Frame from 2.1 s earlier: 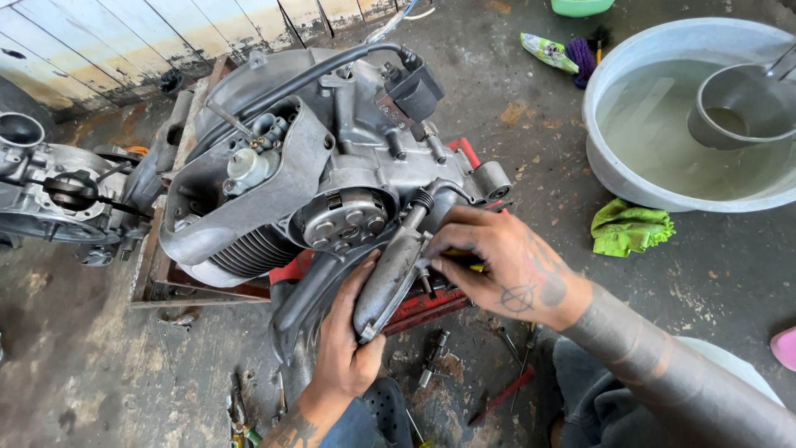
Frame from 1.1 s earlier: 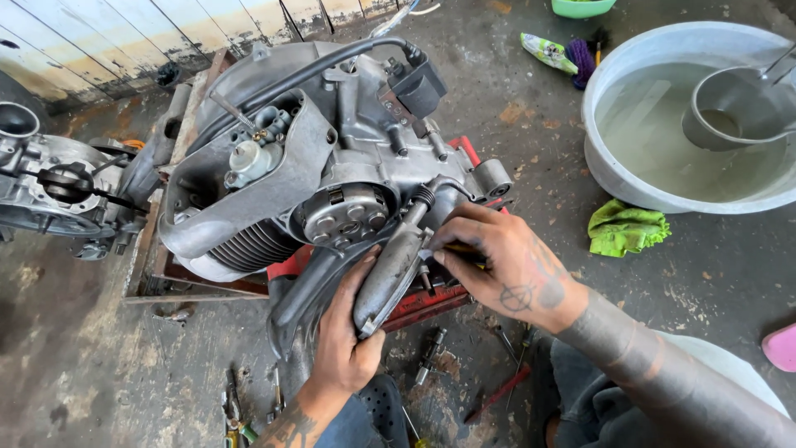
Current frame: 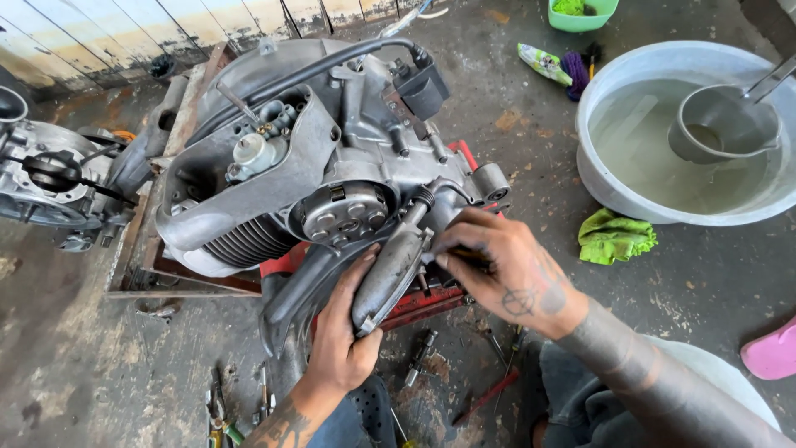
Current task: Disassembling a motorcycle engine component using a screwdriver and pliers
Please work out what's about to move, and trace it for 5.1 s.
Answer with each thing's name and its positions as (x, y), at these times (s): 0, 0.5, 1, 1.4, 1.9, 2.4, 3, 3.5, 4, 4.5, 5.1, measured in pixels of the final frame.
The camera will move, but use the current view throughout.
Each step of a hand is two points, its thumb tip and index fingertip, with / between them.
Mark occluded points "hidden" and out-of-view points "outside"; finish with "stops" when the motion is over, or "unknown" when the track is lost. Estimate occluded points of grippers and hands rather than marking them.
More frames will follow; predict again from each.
yellow-handled tool: (470, 258) (469, 259) (469, 255) (464, 242) (465, 239) (465, 242) (496, 246) (501, 241) (502, 247) stops
left hand: (371, 332)/(375, 259) (373, 331)/(375, 260) (372, 330)/(376, 259) (379, 324)/(379, 259) stops

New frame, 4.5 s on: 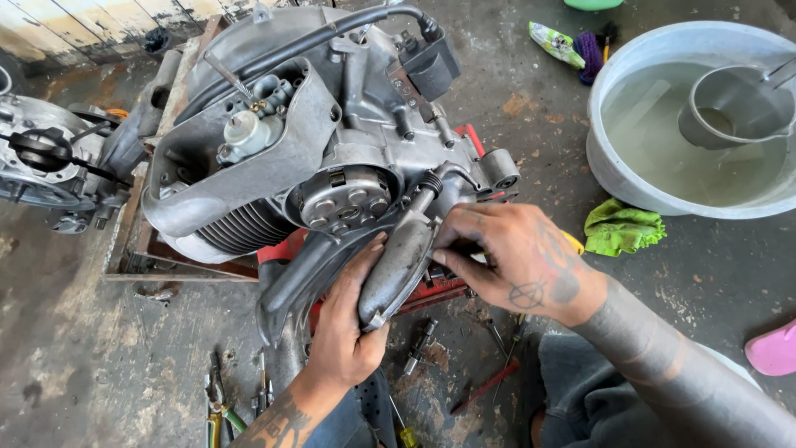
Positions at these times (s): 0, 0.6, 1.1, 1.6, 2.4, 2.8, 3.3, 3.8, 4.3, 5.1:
yellow-handled tool: (515, 243) (514, 242) (520, 237) (523, 236) (531, 235) (531, 237) (524, 242) (484, 234) (480, 253) (501, 278)
right hand: (448, 260)/(452, 252) (453, 252)/(454, 243) (455, 255)/(455, 248) (459, 256)/(456, 248) (456, 254)/(455, 242) (453, 258)/(459, 248) (458, 262)/(461, 256) (470, 247)/(463, 231) (456, 262)/(452, 250) (443, 280)/(438, 271)

